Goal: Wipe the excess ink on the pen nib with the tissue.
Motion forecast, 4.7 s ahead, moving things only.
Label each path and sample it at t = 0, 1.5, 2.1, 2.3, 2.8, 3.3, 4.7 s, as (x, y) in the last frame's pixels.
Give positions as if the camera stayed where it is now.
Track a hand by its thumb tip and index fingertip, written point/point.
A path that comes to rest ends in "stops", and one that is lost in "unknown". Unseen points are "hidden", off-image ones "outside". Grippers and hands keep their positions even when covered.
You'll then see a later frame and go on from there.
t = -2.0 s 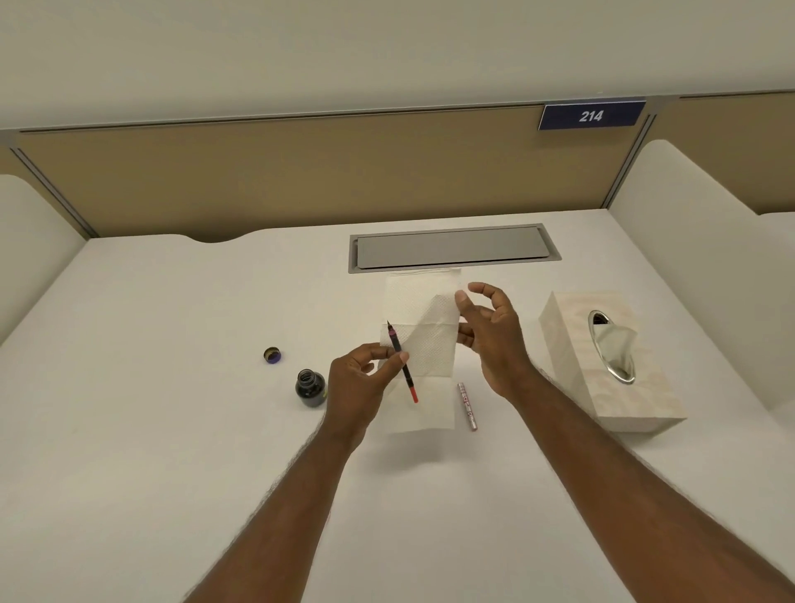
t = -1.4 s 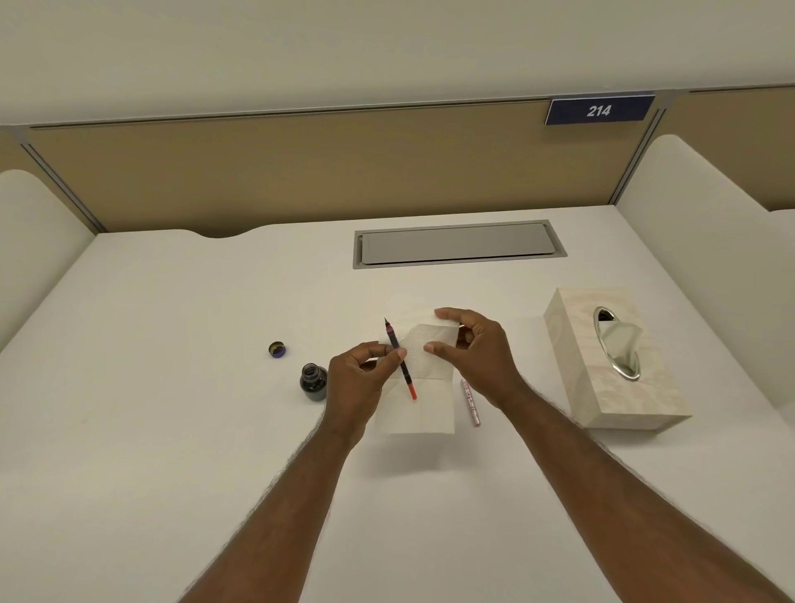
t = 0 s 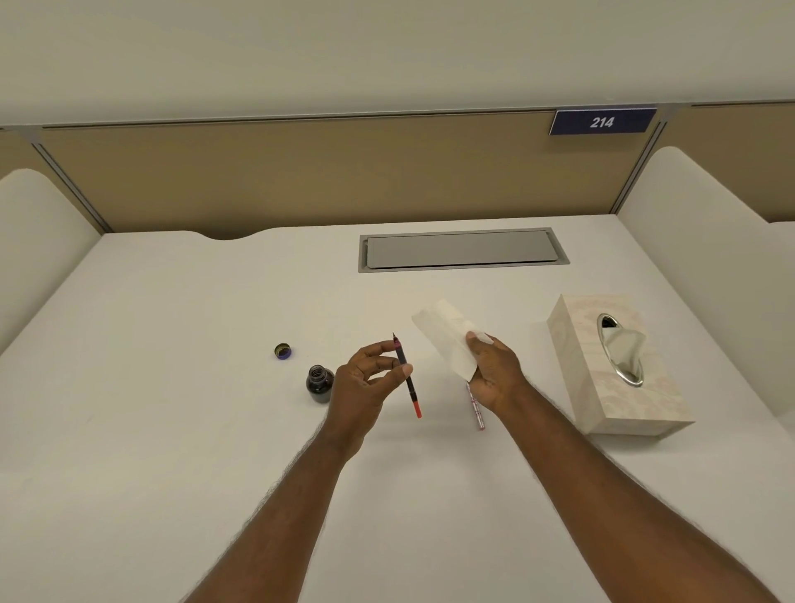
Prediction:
white tissue: (450, 336) (405, 346) (399, 337) (402, 338) (397, 349) (393, 350) (391, 332)
fountain pen nib section with ink converter: (407, 374) (398, 368) (392, 350) (400, 349) (406, 356) stops
left hand: (409, 368)/(408, 371) (400, 360)/(396, 361) (396, 350)/(395, 353) (396, 351)/(398, 349) (371, 341)/(390, 339) (373, 369)/(386, 354) (389, 343)/(393, 343)
right hand: (465, 335)/(465, 332) (415, 340)/(411, 330) (389, 370)/(398, 363) (399, 362)/(401, 358) (412, 374)/(411, 373) (412, 373)/(413, 368) (404, 363)/(400, 368)

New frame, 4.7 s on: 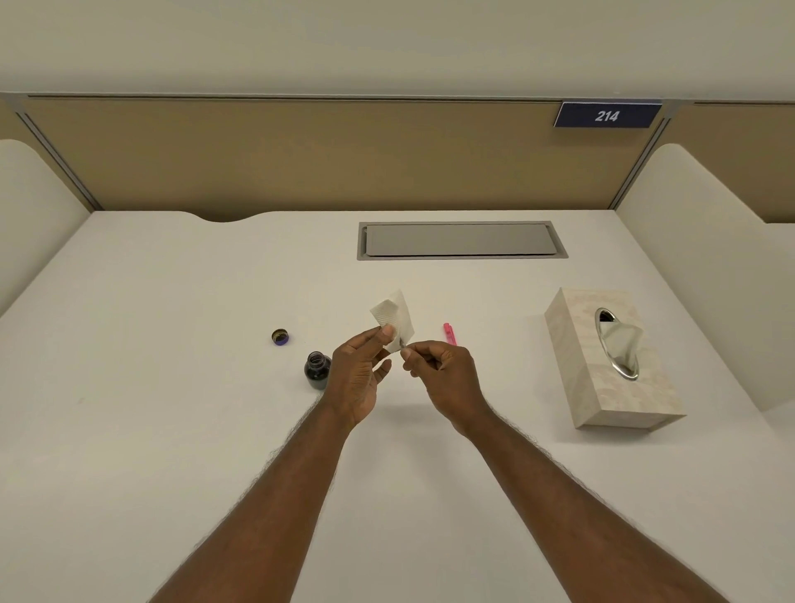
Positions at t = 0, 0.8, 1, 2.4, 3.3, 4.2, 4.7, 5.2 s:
white tissue: (394, 320) (388, 327) (392, 328) (405, 349) (401, 344) (379, 311) (386, 315) (393, 329)
fountain pen nib section with ink converter: (404, 348) (402, 353) (409, 360) (432, 356) (400, 364) (380, 326) (388, 332) (396, 334)
pink and silver pen barrel: hidden hidden hidden hidden (480, 381) (424, 373) (417, 367) (415, 361)
left hand: (391, 331)/(395, 331) (389, 333)/(388, 333) (390, 335)/(390, 335) (388, 352)/(403, 339) (385, 337)/(395, 349) (361, 298)/(376, 305) (368, 306)/(382, 312) (393, 321)/(388, 321)
right hand: (406, 352)/(401, 356) (409, 357)/(401, 369) (414, 358)/(403, 372) (432, 356)/(421, 362) (466, 372)/(470, 376) (431, 386)/(435, 391) (425, 378)/(429, 383) (424, 375)/(425, 381)

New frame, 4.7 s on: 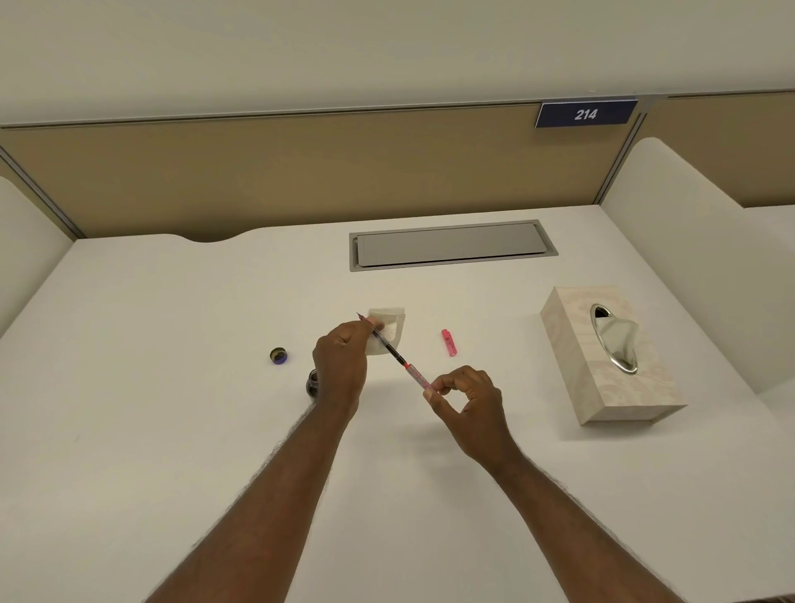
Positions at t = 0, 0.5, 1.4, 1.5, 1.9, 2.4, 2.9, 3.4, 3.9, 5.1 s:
white tissue: (386, 328) (394, 342) (396, 355) (396, 356) (396, 357) (396, 354) stops
left hand: (367, 320)/(382, 325) (393, 334)/(388, 334) (401, 338)/(398, 337) (402, 339)/(400, 338) (404, 339)/(400, 340) (402, 335)/(399, 333) (400, 333)/(397, 331) stops
right hand: (430, 390)/(434, 393) (429, 386)/(430, 392) (426, 383)/(429, 388) (425, 383)/(428, 388) (429, 377)/(417, 384) (422, 374)/(417, 374) (421, 375)/(424, 372) (420, 378)/(427, 377) (419, 382)/(428, 378) (422, 376)/(423, 373)

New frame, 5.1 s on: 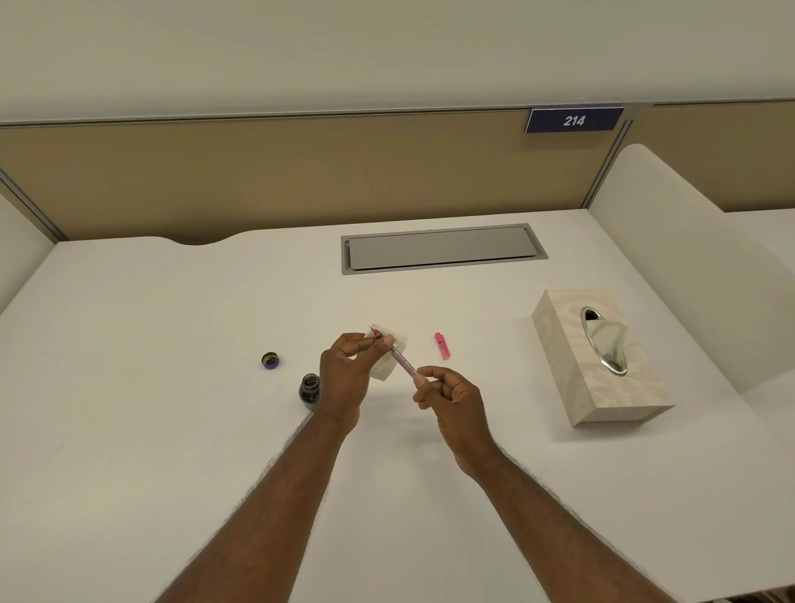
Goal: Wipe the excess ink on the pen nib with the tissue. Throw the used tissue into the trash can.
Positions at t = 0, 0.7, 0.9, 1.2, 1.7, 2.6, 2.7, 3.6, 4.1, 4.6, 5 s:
white tissue: (386, 357) (387, 358) (386, 359) (383, 358) (384, 359) (384, 370) (377, 374) (359, 399) (360, 398) (367, 404) (374, 409)
fountain pen nib section with ink converter: (389, 346) (389, 348) (388, 349) (384, 349) (384, 353) (418, 349) (438, 351) (452, 382) stops
pink and silver pen barrel: (410, 369) (406, 370) (406, 373) (406, 376) (403, 377) (425, 370) (442, 371) (460, 403) (460, 404) (463, 411) (463, 411)
left hand: (391, 337)/(389, 338) (391, 342)/(389, 342) (390, 344)/(389, 343) (386, 344)/(385, 342) (387, 349)/(386, 347) (391, 363)/(386, 360) (383, 369)/(379, 364) (365, 397)/(364, 389) (360, 401)/(362, 388) (366, 411)/(369, 392) (373, 413)/(353, 399)
right hand: (417, 380)/(418, 378) (414, 382)/(411, 389) (415, 384)/(407, 397) (405, 384)/(411, 386) (405, 388)/(409, 391) (425, 380)/(430, 384) (439, 382)/(444, 387) (460, 422)/(463, 428) (455, 407)/(466, 410) (382, 398)/(381, 392) (385, 401)/(379, 401)

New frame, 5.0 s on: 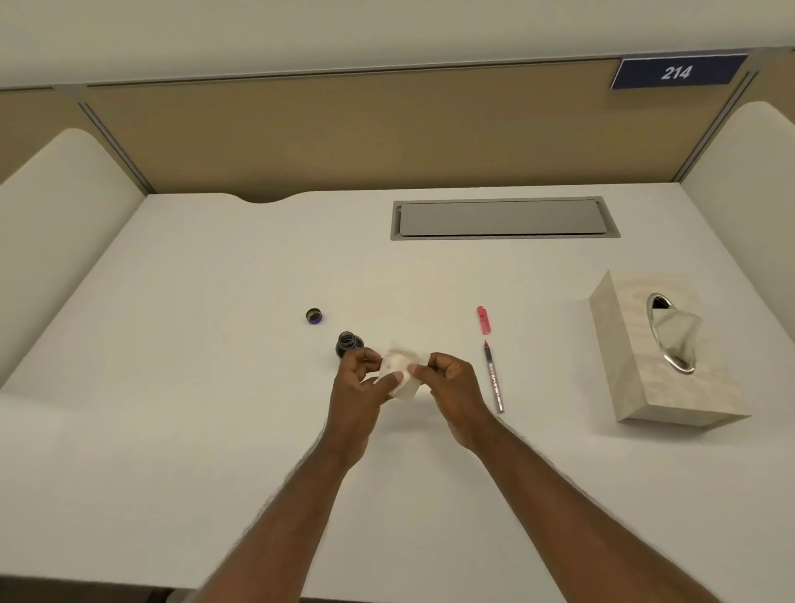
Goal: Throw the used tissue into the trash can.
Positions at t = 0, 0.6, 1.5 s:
white tissue: (401, 372) (337, 412) outside
left hand: (399, 375)/(382, 359) (329, 423)/(323, 423) outside
right hand: (413, 366)/(407, 365) (342, 406)/(344, 401) outside/(98, 589)

